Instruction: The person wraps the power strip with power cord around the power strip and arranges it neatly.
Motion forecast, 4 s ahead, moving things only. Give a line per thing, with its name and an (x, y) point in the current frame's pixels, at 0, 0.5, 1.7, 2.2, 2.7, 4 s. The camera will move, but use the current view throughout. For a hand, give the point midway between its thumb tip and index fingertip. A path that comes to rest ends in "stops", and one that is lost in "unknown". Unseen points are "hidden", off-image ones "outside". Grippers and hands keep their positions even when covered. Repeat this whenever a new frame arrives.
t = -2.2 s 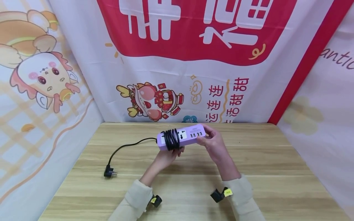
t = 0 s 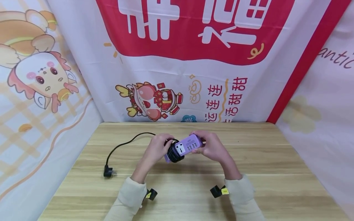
purple power strip with black cord: (182, 148) (185, 141) (193, 126) (193, 125) (187, 128) (179, 141)
left hand: (171, 140) (173, 137) (185, 145) (186, 149) (179, 146) (169, 144)
right hand: (187, 144) (190, 139) (202, 126) (205, 123) (199, 126) (190, 134)

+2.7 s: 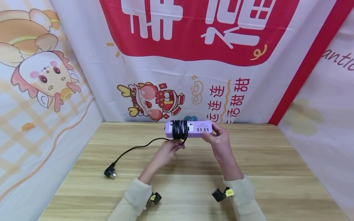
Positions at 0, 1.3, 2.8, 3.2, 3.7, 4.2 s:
purple power strip with black cord: (189, 129) (181, 142) (185, 146) (187, 138) (198, 126) (199, 122)
left hand: (181, 146) (170, 145) (175, 139) (176, 136) (179, 143) (185, 150)
right hand: (201, 126) (192, 135) (189, 142) (191, 136) (203, 127) (210, 122)

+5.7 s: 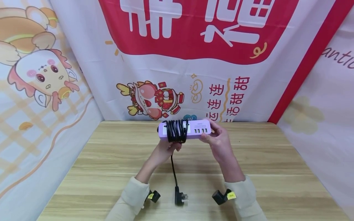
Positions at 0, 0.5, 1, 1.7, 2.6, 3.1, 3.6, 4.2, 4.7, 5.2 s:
purple power strip with black cord: (184, 130) (183, 132) (177, 146) (176, 158) (181, 143) (182, 139) (188, 134) (189, 132) (188, 129) (186, 129)
right hand: (198, 126) (197, 128) (189, 137) (183, 150) (187, 138) (186, 137) (193, 133) (195, 130) (199, 126) (198, 126)

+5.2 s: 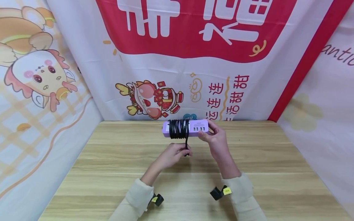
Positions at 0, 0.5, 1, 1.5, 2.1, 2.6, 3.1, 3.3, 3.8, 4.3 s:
purple power strip with black cord: (185, 128) (179, 134) (174, 141) (172, 148) (171, 157) (172, 155) (179, 154) (180, 155) (181, 155) hidden
right hand: (197, 125) (191, 129) (185, 133) (182, 140) (179, 147) (179, 146) (185, 147) stops

